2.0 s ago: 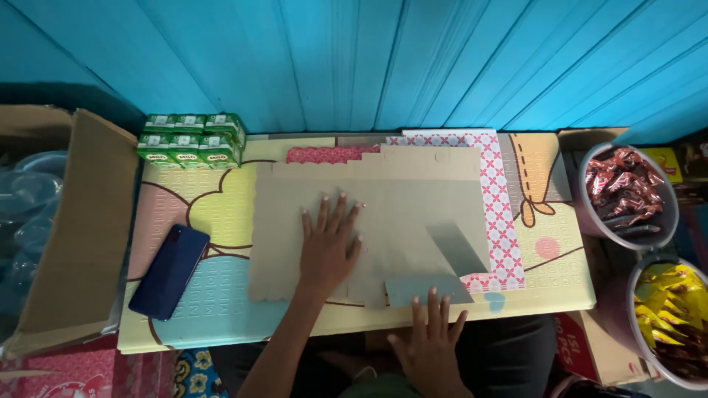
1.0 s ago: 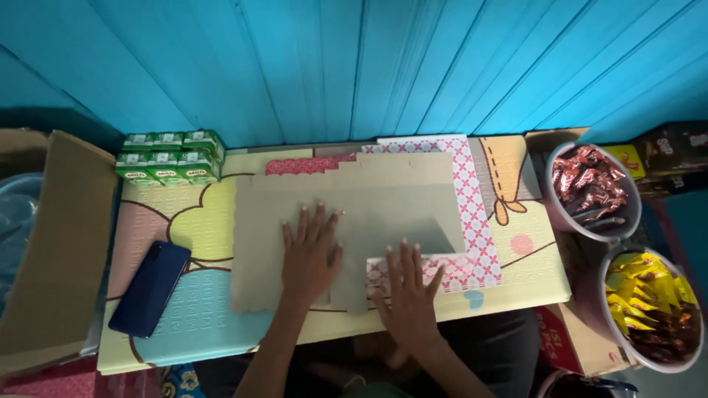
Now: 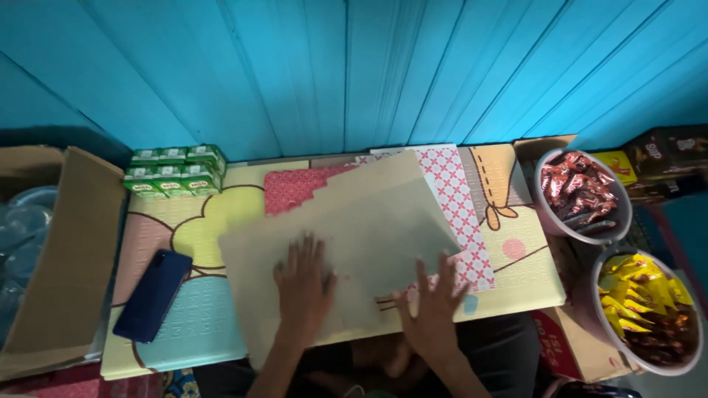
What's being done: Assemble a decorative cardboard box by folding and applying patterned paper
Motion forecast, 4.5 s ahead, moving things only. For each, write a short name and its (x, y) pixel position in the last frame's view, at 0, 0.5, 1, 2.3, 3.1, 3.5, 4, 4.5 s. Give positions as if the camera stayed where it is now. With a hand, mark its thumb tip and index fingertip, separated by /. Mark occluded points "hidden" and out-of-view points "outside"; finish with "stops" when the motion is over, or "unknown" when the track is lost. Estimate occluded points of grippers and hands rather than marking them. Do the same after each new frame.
flat cardboard box blank with pink patterned side: (343, 254) (345, 276) (355, 272) (394, 296) (386, 284) (392, 282) (394, 285) (397, 287)
left hand: (334, 276)/(320, 241) (332, 321)/(317, 285) (354, 336)/(336, 302) (344, 311)/(330, 277) (331, 290)/(327, 266) (338, 293)/(330, 263) (340, 288)/(329, 259) (341, 287)/(323, 255)
right hand: (396, 299)/(421, 263) (400, 332)/(425, 290) (425, 277)/(427, 237) (358, 265)/(345, 251) (336, 266)/(321, 250) (345, 269)/(329, 250) (365, 263)/(348, 248) (377, 267)/(365, 248)

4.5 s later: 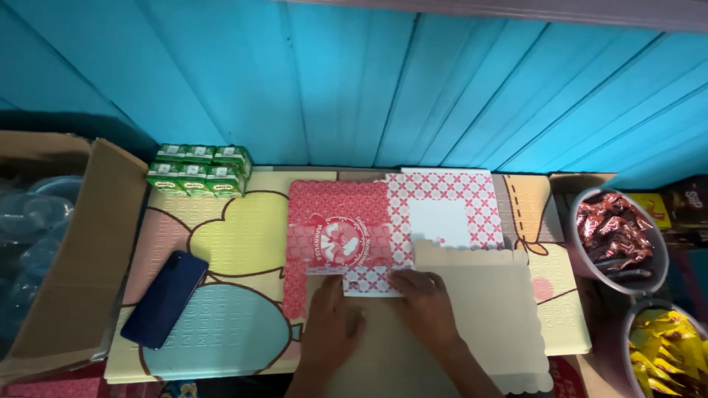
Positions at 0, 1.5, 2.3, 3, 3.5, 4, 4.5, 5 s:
flat cardboard box blank with pink patterned side: (423, 325) (419, 326) (421, 325) (421, 327) (421, 326) (421, 326) (415, 323) (389, 233)
left hand: (363, 317)/(348, 280) (358, 316)/(344, 283) (360, 317)/(345, 281) (361, 315)/(346, 280) (360, 313)/(344, 280) (361, 315)/(347, 285) (357, 332)/(346, 289) (377, 367)/(379, 362)
right hand: (402, 299)/(392, 278) (367, 295)/(356, 275) (371, 297)/(355, 276) (398, 295)/(395, 275) (409, 294)/(399, 275) (403, 290)/(396, 266) (405, 268)/(387, 251) (504, 240)/(486, 220)

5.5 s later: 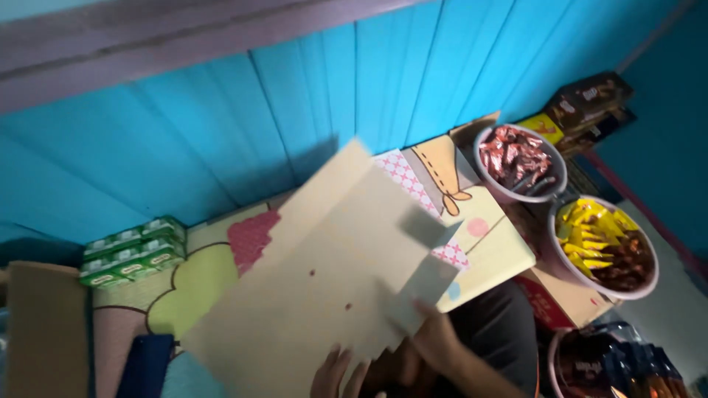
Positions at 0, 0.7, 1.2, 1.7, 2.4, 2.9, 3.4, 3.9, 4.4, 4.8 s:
flat cardboard box blank with pink patterned side: (326, 282) (322, 305) (315, 305) (305, 309) (298, 302) (299, 299) stops
left hand: (377, 381)/(365, 362) (382, 346)/(382, 330) (372, 337)/(369, 323) (358, 324)/(352, 320) (351, 313)/(347, 302) (352, 305)/(345, 297) stops
right hand: (419, 300)/(410, 295) (432, 317)/(428, 289) (403, 298)/(402, 296) (387, 306)/(376, 279) (364, 318)/(385, 312) (366, 309)/(390, 305) (367, 307)/(391, 295) (380, 319)/(371, 300) (385, 308)/(375, 290) (392, 292)/(383, 281)

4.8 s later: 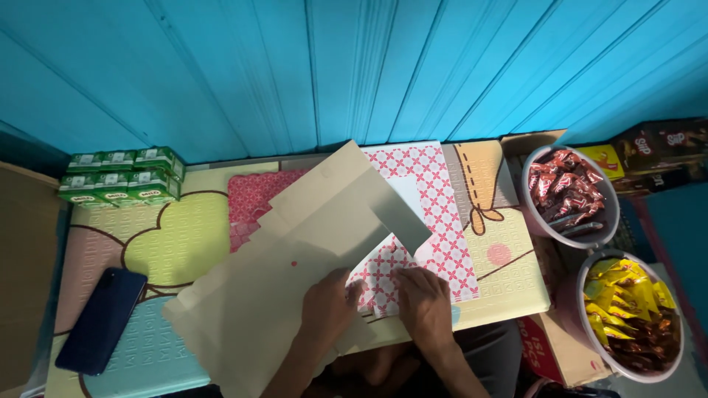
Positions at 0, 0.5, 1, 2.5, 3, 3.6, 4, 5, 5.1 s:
right hand: (400, 289)/(394, 275) (408, 280)/(404, 264) (402, 288)/(396, 273) (373, 319)/(367, 302) (367, 328)/(361, 310) (385, 308)/(378, 292) (392, 299)/(384, 285) (408, 281)/(403, 268) (405, 285)/(399, 269)

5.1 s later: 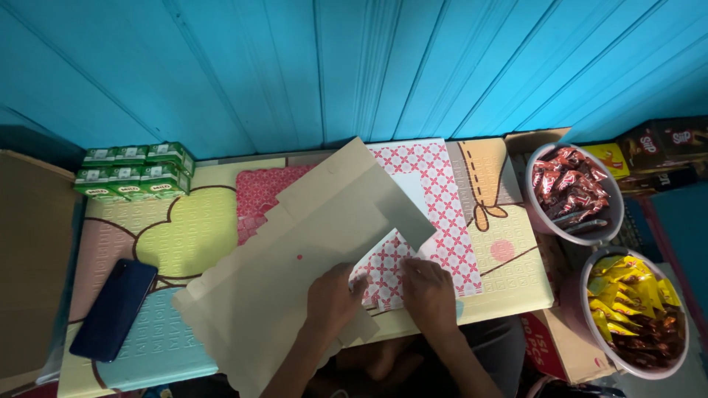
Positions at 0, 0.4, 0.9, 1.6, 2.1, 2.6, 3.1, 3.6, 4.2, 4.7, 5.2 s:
flat cardboard box blank with pink patterned side: (308, 265) (307, 266) (318, 270) (316, 261) (316, 263) (328, 270) (354, 255) (361, 253) (355, 258) (358, 246) (345, 249)
left hand: (364, 282)/(353, 278) (364, 285)/(352, 283) (394, 321)/(402, 295) (377, 290)/(381, 252) (374, 288)/(378, 253) (375, 306)/(392, 275) (373, 293)/(399, 268) (271, 369)/(251, 343) (254, 344)/(247, 330) (260, 336)/(247, 334) (270, 335)/(254, 333)
right hand: (407, 279)/(403, 264) (393, 317)/(392, 286) (407, 321)/(425, 285) (365, 294)/(391, 256) (371, 303)/(398, 264) (383, 326)/(406, 286) (390, 363)/(423, 327) (400, 366)/(423, 329) (403, 339)/(416, 303) (398, 331)/(414, 291) (399, 316)/(410, 276)

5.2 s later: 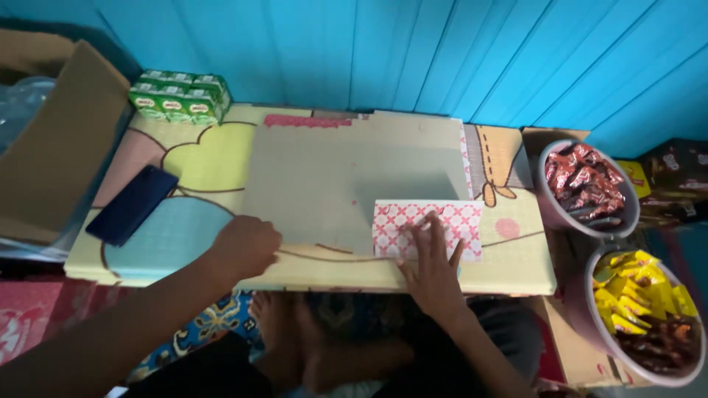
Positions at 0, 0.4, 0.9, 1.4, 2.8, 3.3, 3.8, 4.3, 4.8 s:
flat cardboard box blank with pink patterned side: (360, 186) (366, 178) (361, 179) (362, 178) (359, 175) (361, 173) stops
left hand: (278, 255)/(264, 250) (369, 204)/(361, 190) (390, 210)/(390, 204) (388, 205)/(387, 205) (392, 208)/(382, 205) (389, 205)/(386, 204) (388, 205)/(383, 203) (387, 201)/(382, 198) (395, 242)/(407, 230)
right hand: (398, 262)/(414, 227) (401, 258)/(421, 220) (397, 262)/(417, 223) (374, 267)/(390, 235) (387, 247)/(398, 223) (404, 241)/(411, 224) (421, 237)/(426, 220) (437, 234)/(451, 210) (441, 244)/(442, 220)

